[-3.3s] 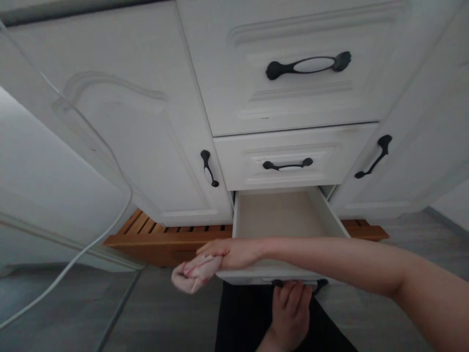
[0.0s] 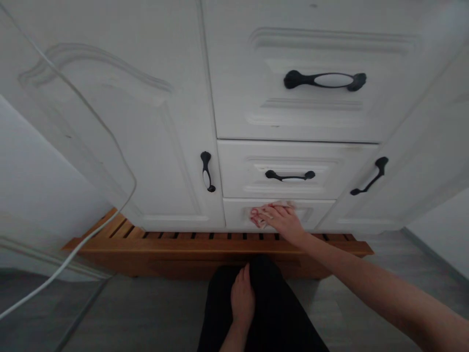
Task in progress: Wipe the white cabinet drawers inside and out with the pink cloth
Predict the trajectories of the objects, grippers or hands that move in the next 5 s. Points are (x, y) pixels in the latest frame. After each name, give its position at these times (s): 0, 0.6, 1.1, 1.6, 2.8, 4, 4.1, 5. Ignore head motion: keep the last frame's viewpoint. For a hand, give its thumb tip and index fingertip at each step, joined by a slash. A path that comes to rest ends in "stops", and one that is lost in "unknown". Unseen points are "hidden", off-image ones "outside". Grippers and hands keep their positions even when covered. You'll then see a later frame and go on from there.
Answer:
pink patterned cloth: (268, 213) (298, 230) (233, 206) (234, 222) hidden (399, 335) (399, 338) (399, 340)
left hand: (243, 285)/(248, 267) (244, 286)/(249, 267) (242, 288)/(246, 268) (241, 286)/(245, 267) (246, 284)/(247, 264) (379, 315)/(371, 303) (375, 312)/(369, 306) (352, 303)/(336, 290)
right hand: (268, 220)/(257, 215) (308, 241)/(295, 230) (236, 214)/(222, 205) (228, 235)/(219, 233) unknown

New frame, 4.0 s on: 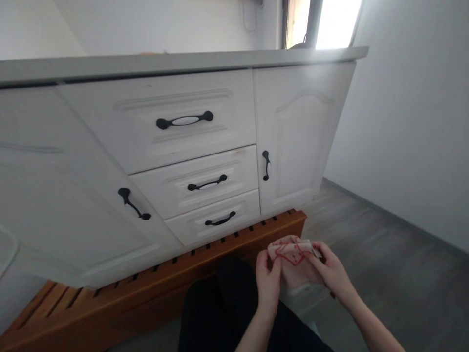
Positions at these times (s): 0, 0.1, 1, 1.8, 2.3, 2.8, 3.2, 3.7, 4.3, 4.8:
pink patterned cloth: (295, 264) (296, 266) (298, 267) (305, 250) (305, 249) (306, 248) (307, 247) (304, 245) (308, 238) (307, 244)
left hand: (281, 257)/(280, 252) (281, 256)/(280, 254) (273, 258)/(267, 254) (268, 247)/(268, 243) (266, 246)/(267, 244) (264, 247)/(265, 243) (264, 247)/(264, 244) (263, 239)/(263, 238) (264, 226)/(266, 224) (263, 229)/(267, 227)
right hand: (304, 251)/(305, 249) (305, 253)/(309, 247) (297, 254)/(292, 249) (329, 237)/(324, 235) (332, 234)/(325, 235) (336, 233)/(330, 232) (338, 235)/(334, 231) (343, 239)/(341, 238) (350, 237)/(345, 232) (351, 241)/(348, 230)

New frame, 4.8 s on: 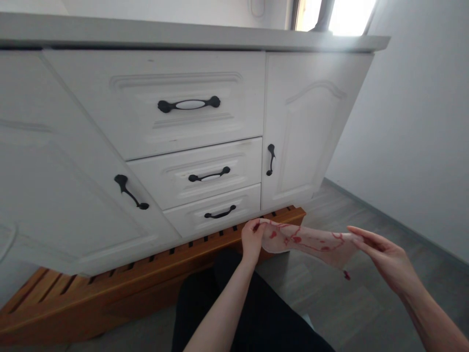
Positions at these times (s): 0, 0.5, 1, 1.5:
pink patterned cloth: (308, 242) (311, 244) (326, 260) (319, 265)
left hand: (264, 224)/(268, 223) (265, 224)/(267, 223) (270, 225)/(271, 228) (280, 232)/(298, 241)
right hand: (353, 240)/(350, 229) (358, 239)/(354, 239) (366, 234)/(363, 238) (347, 235)/(344, 238)

